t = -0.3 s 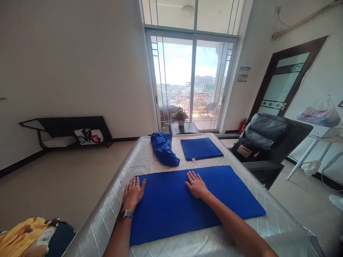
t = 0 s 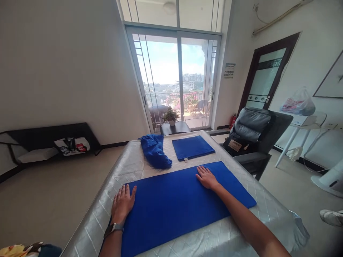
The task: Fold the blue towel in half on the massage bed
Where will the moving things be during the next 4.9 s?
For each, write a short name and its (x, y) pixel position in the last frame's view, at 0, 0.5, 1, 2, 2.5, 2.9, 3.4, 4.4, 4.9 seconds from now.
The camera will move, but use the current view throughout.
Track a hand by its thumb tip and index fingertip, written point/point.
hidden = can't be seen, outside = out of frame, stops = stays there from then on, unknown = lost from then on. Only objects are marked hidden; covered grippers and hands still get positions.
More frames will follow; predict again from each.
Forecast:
left hand: (134, 189)/(126, 186) (135, 189)/(126, 186) (135, 188)/(127, 185) (142, 187)/(136, 181) (187, 202)/(182, 190) (128, 240)/(128, 227) (161, 221)/(156, 203) (156, 206)/(150, 194) (167, 190)/(163, 182)
right hand: (196, 175)/(197, 168) (217, 170)/(218, 163) (206, 173)/(206, 166) (223, 167)/(223, 161) (185, 201)/(184, 189) (219, 192)/(217, 181) (216, 194)/(213, 182) (203, 187)/(202, 178) (185, 184)/(185, 175)

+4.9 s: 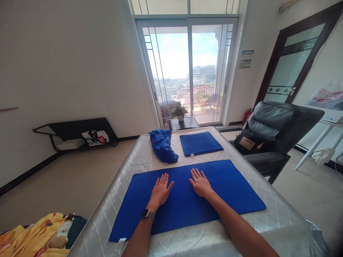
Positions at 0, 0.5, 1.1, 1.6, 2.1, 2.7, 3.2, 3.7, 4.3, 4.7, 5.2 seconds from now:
left hand: (172, 185)/(168, 176) (132, 196)/(128, 189) (184, 175)/(183, 169) (139, 182)/(136, 176) (139, 181)/(133, 177) stops
right hand: (190, 180)/(190, 172) (229, 172)/(230, 165) (184, 176)/(184, 169) (223, 167)/(224, 161) (227, 167)/(228, 162) (227, 167)/(227, 162) (228, 163)/(228, 160) (231, 164)/(230, 160) stops

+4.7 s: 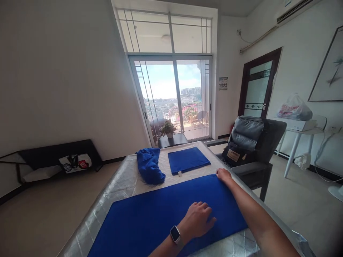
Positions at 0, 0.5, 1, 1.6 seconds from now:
right hand: (216, 175)/(217, 175) (218, 174)/(217, 174) (222, 170)/(224, 169) (180, 166)/(177, 167)

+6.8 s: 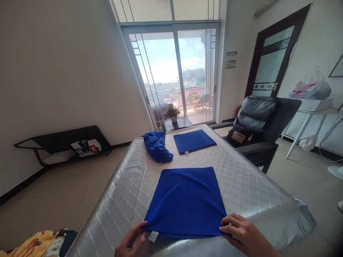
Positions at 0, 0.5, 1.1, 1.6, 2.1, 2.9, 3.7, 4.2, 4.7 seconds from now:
blue towel: (187, 200) (187, 198) (184, 211) (169, 153) (180, 182) (179, 186) stops
right hand: (223, 233)/(217, 232) (238, 228)/(228, 218) (240, 180)/(234, 175) (209, 144)/(207, 143) (216, 193)/(212, 194) (214, 197)/(213, 199) (198, 194)/(199, 181) (199, 195)/(201, 182) (196, 184)/(197, 176)

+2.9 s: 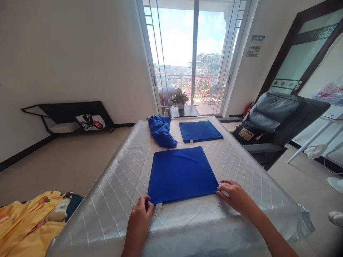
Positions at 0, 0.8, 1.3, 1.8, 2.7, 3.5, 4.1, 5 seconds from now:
left hand: (149, 201)/(150, 199) (188, 191)/(189, 183) (194, 201)/(196, 188) (183, 199)/(187, 200) (185, 180)/(178, 168) (162, 190)/(156, 179) (200, 155)/(195, 149) (164, 159)/(158, 154)
right hand: (217, 189)/(215, 190) (200, 183)/(202, 171) (200, 184)/(204, 172) (199, 174)/(200, 166) (197, 166)/(199, 157) (195, 153)/(197, 147) stops

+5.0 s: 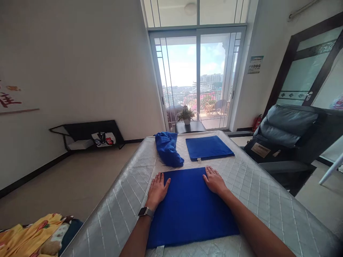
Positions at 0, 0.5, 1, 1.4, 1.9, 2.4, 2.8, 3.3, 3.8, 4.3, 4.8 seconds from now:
left hand: (169, 181)/(163, 174) (168, 181)/(162, 174) (169, 181)/(161, 174) (170, 180)/(162, 174) (168, 181)/(162, 174) (167, 183)/(163, 175) (168, 180)/(160, 173) (212, 176)/(208, 169) (170, 179)/(164, 173) (169, 180)/(162, 173) (168, 179)/(160, 173)

